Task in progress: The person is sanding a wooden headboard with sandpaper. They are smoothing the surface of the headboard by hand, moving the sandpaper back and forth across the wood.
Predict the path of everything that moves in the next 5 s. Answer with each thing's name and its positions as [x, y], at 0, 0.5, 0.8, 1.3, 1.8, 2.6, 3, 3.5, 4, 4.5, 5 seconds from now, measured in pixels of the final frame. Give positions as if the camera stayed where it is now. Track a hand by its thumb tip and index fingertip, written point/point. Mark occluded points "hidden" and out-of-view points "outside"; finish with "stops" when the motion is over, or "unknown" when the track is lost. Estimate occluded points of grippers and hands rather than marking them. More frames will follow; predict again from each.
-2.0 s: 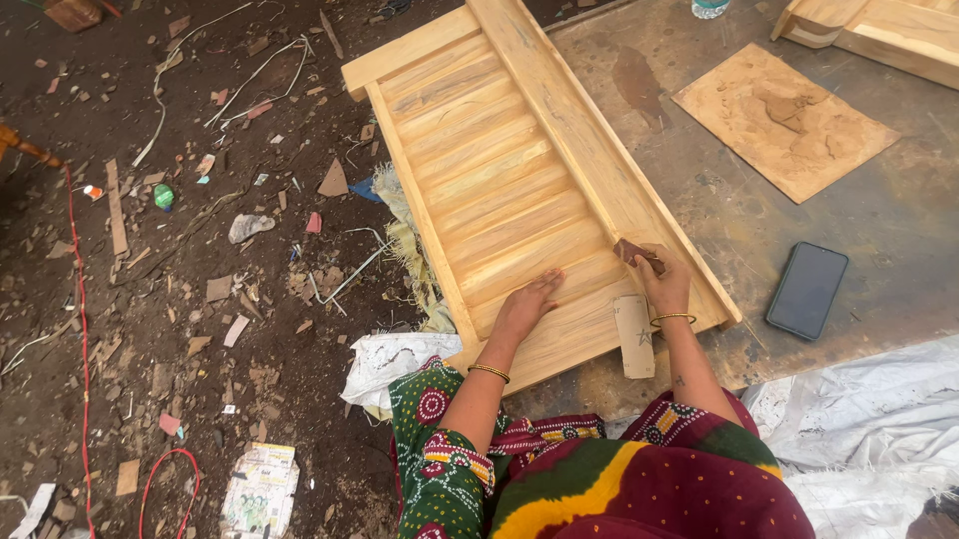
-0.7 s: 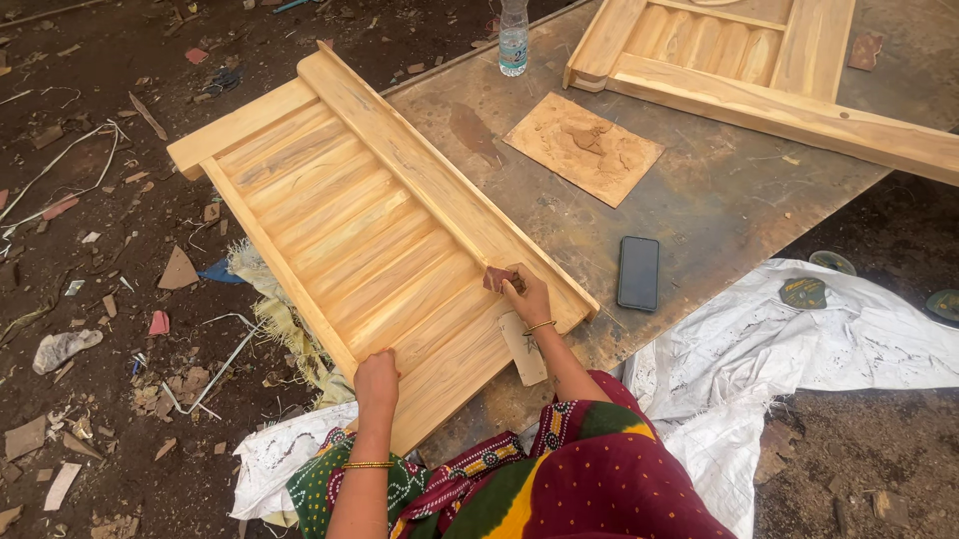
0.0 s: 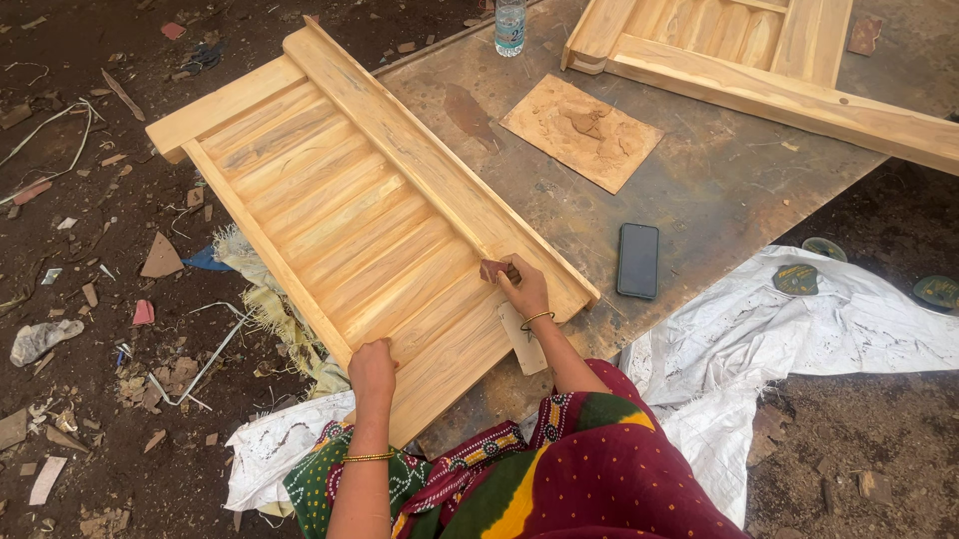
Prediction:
small reddish-brown sandpaper piece: [496, 271] [495, 272] [495, 272] [495, 270] [495, 271] [505, 271] [489, 278] [484, 277] [470, 285] [479, 275] [487, 274]
left hand: [391, 358]/[389, 344] [392, 357]/[391, 346] [394, 358]/[390, 345] [394, 359]/[391, 340] [393, 357]/[391, 349] [404, 347]/[400, 335] [400, 339]/[392, 326] [397, 338]/[391, 324] [390, 337]/[393, 337] [390, 327]/[380, 297] [410, 347]/[391, 309]
right hand: [500, 273]/[502, 265] [498, 273]/[501, 264] [499, 273]/[501, 265] [499, 273]/[502, 265] [499, 274]/[502, 266] [509, 276]/[512, 269] [500, 284]/[502, 279] [488, 281]/[487, 273] [474, 289]/[469, 292] [485, 279]/[481, 282] [492, 271]/[495, 271]

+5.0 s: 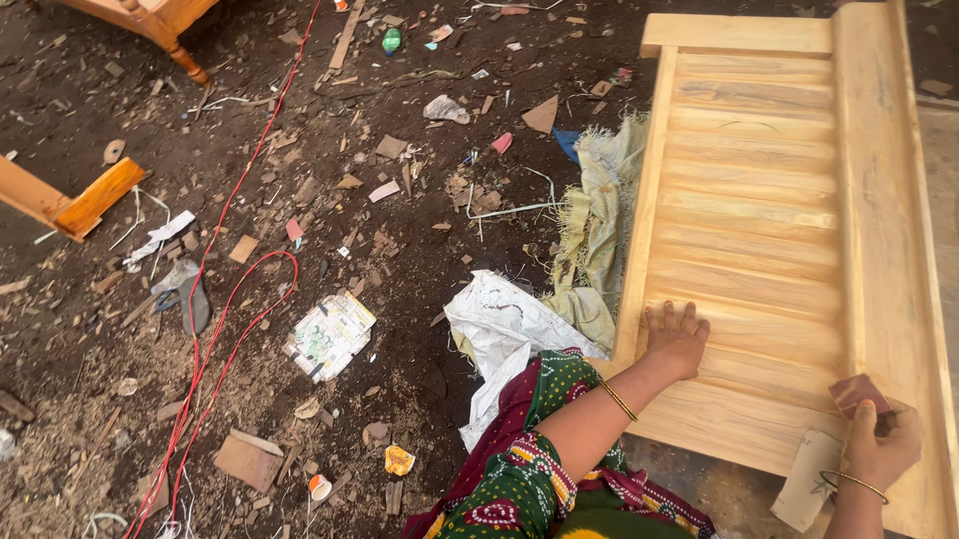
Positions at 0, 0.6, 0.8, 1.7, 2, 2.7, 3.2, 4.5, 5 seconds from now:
small reddish-brown sandpaper piece: [859, 397] [862, 399] [860, 400] [919, 420] [918, 419] [914, 420] [911, 418] [905, 416] [902, 413]
left hand: [688, 365]/[706, 322] [689, 371]/[709, 322] [685, 368]/[706, 320] [718, 384]/[731, 346] [711, 379]/[726, 342] [708, 387]/[728, 343] [710, 386]/[728, 343] [704, 391]/[725, 336] [703, 391]/[726, 336]
right hand: [871, 401]/[872, 405] [864, 397]/[870, 406] [855, 393]/[862, 405] [915, 409]/[904, 421] [911, 414]/[922, 419] [913, 417]/[931, 410] [904, 416]/[931, 411] [895, 415]/[919, 413] [891, 414]/[917, 412]

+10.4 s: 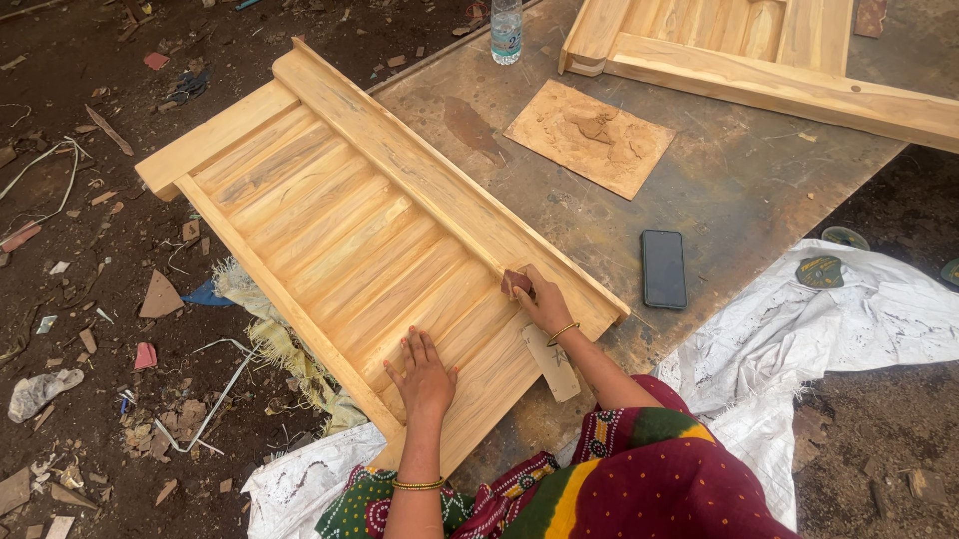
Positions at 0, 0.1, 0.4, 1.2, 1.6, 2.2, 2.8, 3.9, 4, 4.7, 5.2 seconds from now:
small reddish-brown sandpaper piece: [517, 281] [517, 280] [518, 282] [517, 279] [519, 280] [519, 282] [519, 283] [427, 266] [408, 292] hidden hidden
right hand: [515, 288]/[522, 279] [515, 288]/[522, 279] [515, 288]/[522, 279] [517, 286]/[522, 273] [518, 286]/[525, 277] [517, 288]/[525, 278] [518, 288]/[522, 276] [438, 273]/[423, 265] [419, 298]/[401, 292] [386, 352]/[369, 338] [388, 347]/[377, 333]

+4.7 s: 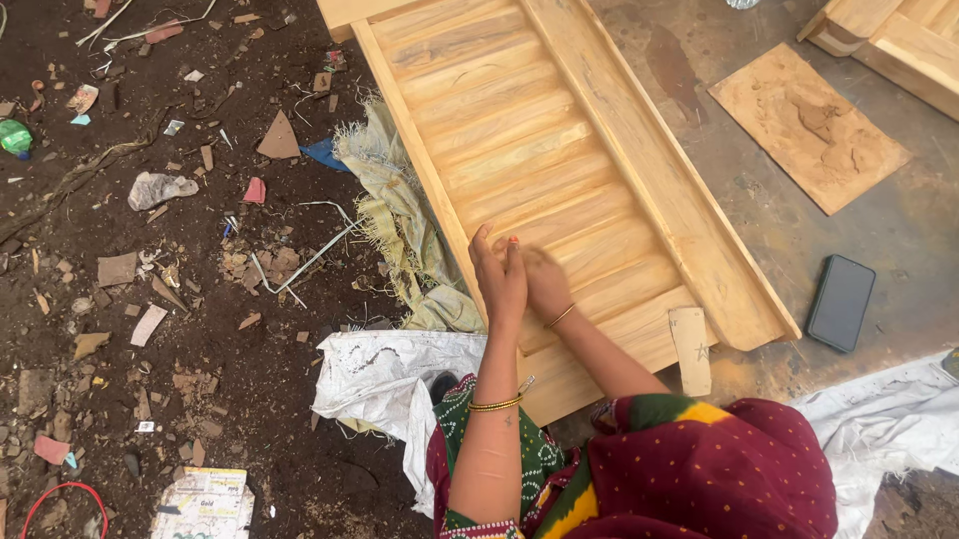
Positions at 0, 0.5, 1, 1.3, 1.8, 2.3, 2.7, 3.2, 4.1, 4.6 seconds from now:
small reddish-brown sandpaper piece: hidden hidden [532, 233] [542, 235] [604, 196] [603, 202] [606, 204] [619, 238] [628, 228] [634, 241]
left hand: [514, 236]/[489, 219] [511, 241]/[494, 228] [516, 240]/[501, 226] [522, 239]/[503, 226] [533, 243]/[510, 227] [534, 244]/[513, 226] [539, 245]/[516, 227] [540, 242]/[515, 224] [545, 247]/[516, 226] [547, 248]/[517, 225]
right hand: [519, 271]/[506, 251] [522, 267]/[514, 249] [549, 245]/[537, 230] [574, 231]/[555, 215] [614, 223]/[602, 204] [617, 220]/[607, 198] [611, 217]/[603, 196] [625, 248]/[619, 238] [629, 242]/[626, 222] [637, 250]/[632, 231]

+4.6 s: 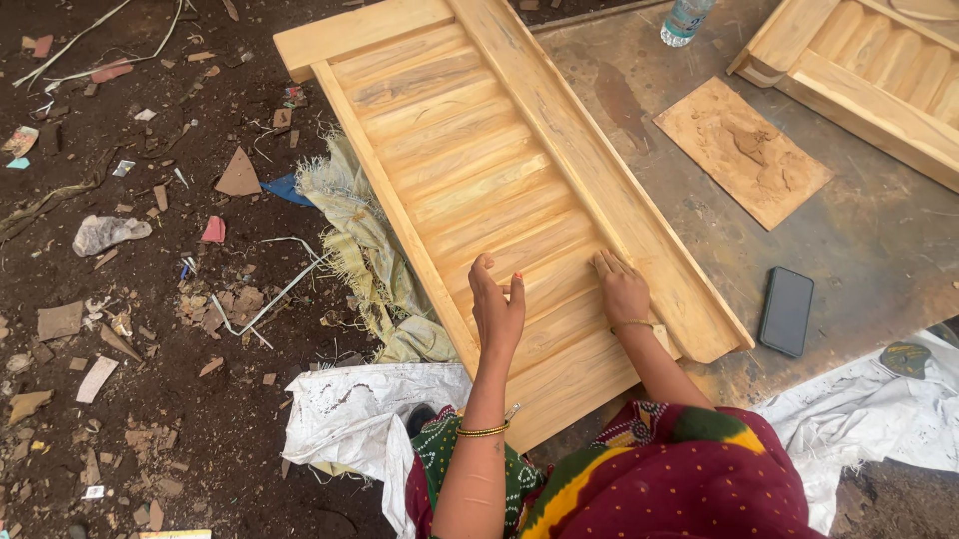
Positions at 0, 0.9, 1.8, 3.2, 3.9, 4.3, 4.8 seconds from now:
small reddish-brown sandpaper piece: [598, 262] [609, 284] [610, 301] [591, 315] [598, 304] [549, 200] [534, 197]
left hand: [518, 275]/[487, 253] [518, 276]/[486, 253] [513, 276]/[480, 255] [498, 271]/[457, 254] [503, 272]/[461, 257] stops
right hand: [601, 271]/[595, 253] [611, 297]/[608, 277] [603, 318]/[596, 301] [584, 318]/[596, 303] [597, 305]/[588, 292] [550, 219]/[538, 197] [544, 220]/[532, 192]

